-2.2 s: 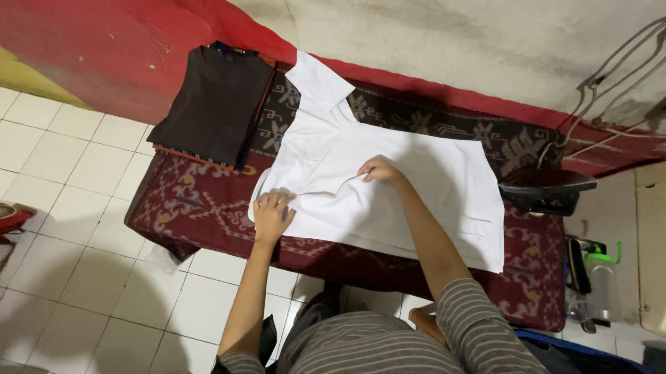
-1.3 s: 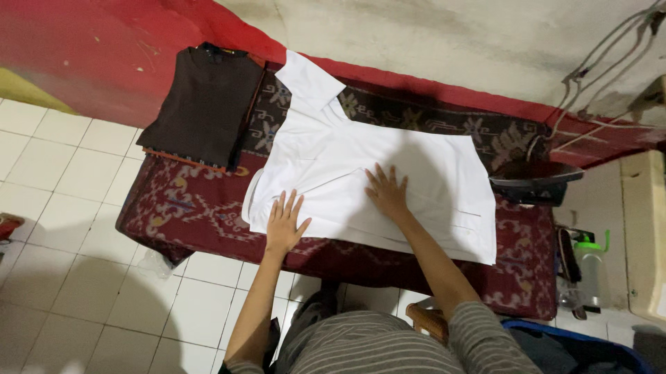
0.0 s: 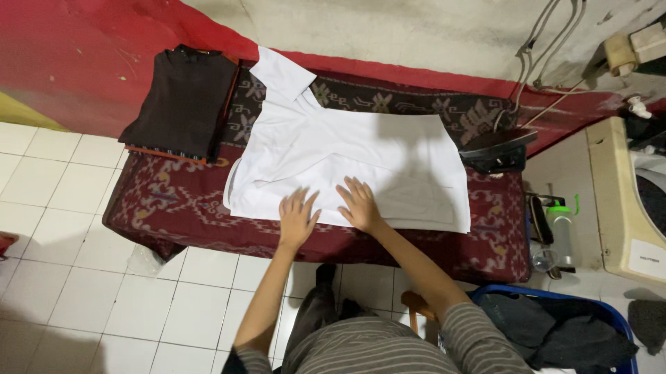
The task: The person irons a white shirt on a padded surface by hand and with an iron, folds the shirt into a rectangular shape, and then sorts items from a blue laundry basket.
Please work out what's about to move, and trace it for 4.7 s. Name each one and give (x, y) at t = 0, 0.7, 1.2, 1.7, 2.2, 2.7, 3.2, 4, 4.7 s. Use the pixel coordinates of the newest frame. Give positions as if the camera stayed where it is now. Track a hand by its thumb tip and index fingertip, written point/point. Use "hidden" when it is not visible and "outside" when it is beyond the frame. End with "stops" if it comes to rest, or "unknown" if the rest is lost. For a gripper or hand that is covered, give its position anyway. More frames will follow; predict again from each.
black clothes iron: (495, 152) (495, 152) (495, 152) (500, 143) (365, 199) (350, 184) (355, 181) (342, 195) (339, 202)
left hand: (319, 212)/(314, 193) (277, 210)/(252, 194) (324, 192)/(319, 174) (324, 193)/(318, 173) (290, 188)/(282, 182) (264, 196)/(259, 193) stops
right hand: (338, 210)/(337, 192) (418, 213)/(424, 193) (500, 173)/(532, 167) (500, 144)/(510, 141) (356, 201)/(362, 186) (341, 185)/(348, 171) (342, 175)/(346, 164) (333, 196)/(335, 182) (329, 203)/(335, 191)

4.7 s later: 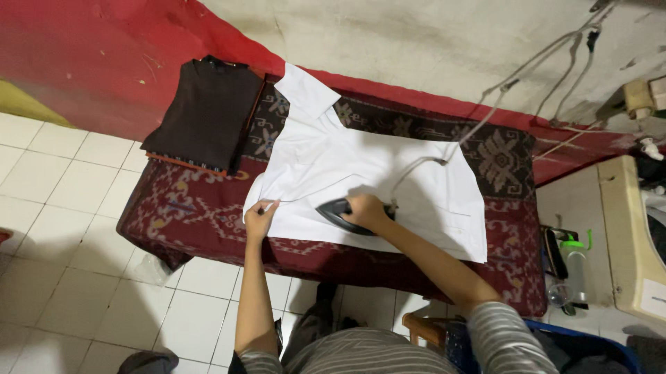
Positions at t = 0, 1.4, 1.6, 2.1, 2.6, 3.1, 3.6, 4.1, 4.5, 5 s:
white shirt: (362, 183) (360, 179) (360, 180) (362, 183) (364, 180) (366, 180) (367, 182) (367, 183) (375, 193) (370, 193)
black clothes iron: (354, 216) (343, 231) (352, 210) (332, 213) (371, 215) (398, 194) (408, 225) (444, 213) (444, 193) (449, 187)
left hand: (277, 200)/(274, 202) (260, 212)/(255, 212) (264, 210)/(255, 212) (267, 214)/(256, 213) (265, 213)/(256, 211) (305, 209)/(303, 200) (310, 205)/(307, 202) (308, 201)/(305, 197) (337, 183)/(336, 180) (360, 170)/(362, 161)
right hand: (342, 216)/(348, 204) (336, 239)/(341, 223) (341, 209)/(348, 199) (321, 215)/(328, 203) (358, 216)/(364, 205) (389, 191)/(394, 179) (399, 226)/(406, 214) (435, 209)/(445, 194) (431, 187)/(441, 179) (441, 185)/(451, 176)

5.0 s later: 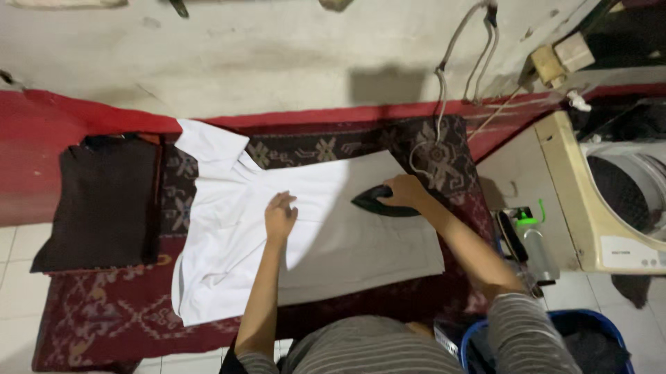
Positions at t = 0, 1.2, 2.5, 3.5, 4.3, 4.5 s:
black clothes iron: (389, 201) (370, 210) (339, 192) (313, 205) (304, 197) (281, 199)
left hand: (294, 209)/(294, 200) (295, 211)/(295, 202) (258, 216)/(254, 206) (207, 211)/(209, 214) (213, 211)/(213, 214) (205, 211)/(207, 215)
right hand: (380, 201)/(388, 188) (361, 220)/(363, 202) (322, 192)/(328, 179) (304, 216)/(311, 203) (288, 198)/(299, 187) (267, 202)/(273, 189)

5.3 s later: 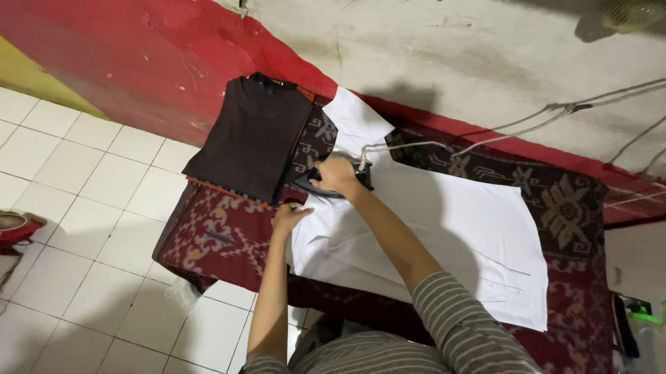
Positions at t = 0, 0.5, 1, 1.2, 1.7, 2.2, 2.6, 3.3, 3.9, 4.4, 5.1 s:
white shirt: (411, 229) (415, 238) (409, 237) (408, 239) (406, 239) (404, 240) (409, 239) (402, 232) (401, 220) (420, 226) (420, 226)
black clothes iron: (332, 181) (349, 181) (418, 204) (413, 213) (355, 203) (350, 204) (403, 208) (529, 240) (591, 193) (576, 221) (585, 228)
left hand: (313, 212)/(302, 207) (312, 207)/(301, 204) (309, 205)/(304, 204) (309, 205)/(304, 204) (306, 209)/(300, 207) (302, 209)/(298, 208) (305, 208)/(298, 208) (355, 207)/(341, 189) (437, 228)/(433, 220) (445, 253)/(449, 238) (328, 261)/(325, 253)
right hand: (313, 184)/(321, 170) (328, 182)/(337, 171) (405, 199)/(418, 189) (399, 212)/(409, 200) (341, 201)/(350, 189) (335, 201)/(344, 190) (390, 207)/(400, 194) (511, 224)/(529, 223) (569, 202)/(575, 201) (557, 232)/(576, 230) (495, 295)/(501, 285)

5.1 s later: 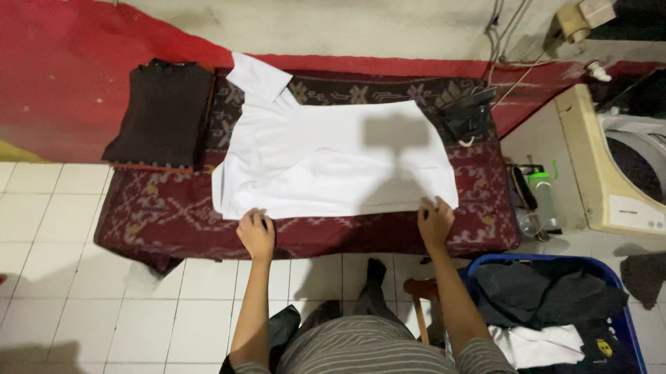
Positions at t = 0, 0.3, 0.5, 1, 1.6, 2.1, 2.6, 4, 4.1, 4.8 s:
white shirt: (335, 158) (339, 159) (336, 158) (337, 164) (337, 184) (331, 182) (335, 188) (336, 192) (334, 196) (339, 204)
left hand: (266, 216)/(261, 210) (241, 212)/(241, 217) (236, 200)/(240, 212) (234, 206)/(236, 215) (222, 224)/(213, 227) (255, 175)/(243, 165) (249, 142)/(235, 135) (241, 156)/(238, 160) (240, 167)/(239, 169) (263, 144)/(247, 153)
right hand: (421, 203)/(424, 193) (442, 201)/(445, 206) (443, 197)/(444, 204) (446, 204)/(450, 207) (456, 237)/(472, 236) (406, 180)/(406, 169) (407, 132)/(407, 116) (425, 154)/(421, 152) (426, 165)/(420, 162) (416, 189)/(419, 185)

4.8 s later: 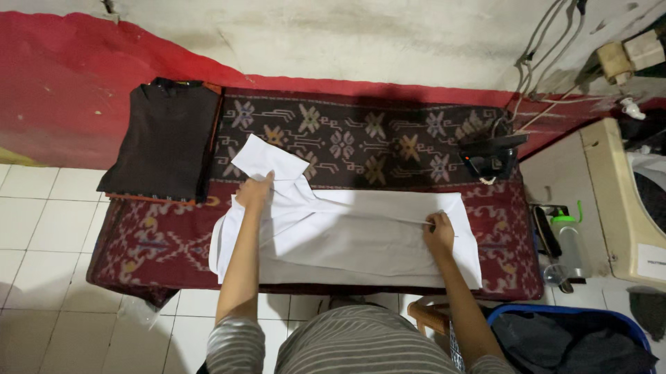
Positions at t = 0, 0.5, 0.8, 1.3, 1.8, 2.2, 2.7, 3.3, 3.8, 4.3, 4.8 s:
left hand: (271, 173)/(254, 182) (256, 172)/(256, 170) (275, 242)/(277, 243) (262, 272)/(266, 274) (278, 215)/(261, 224) (266, 222)/(266, 219) (248, 210)/(232, 211) (241, 194)/(241, 204) (236, 191)/(237, 201) (332, 247)/(338, 227) (317, 240)/(331, 228)
right hand: (426, 222)/(429, 218) (425, 220)/(428, 218) (424, 215)/(427, 215) (434, 208)/(434, 209) (424, 220)/(425, 218) (436, 213)/(436, 212) (426, 223)/(427, 218) (435, 233)/(437, 222) (437, 253)/(433, 243) stops

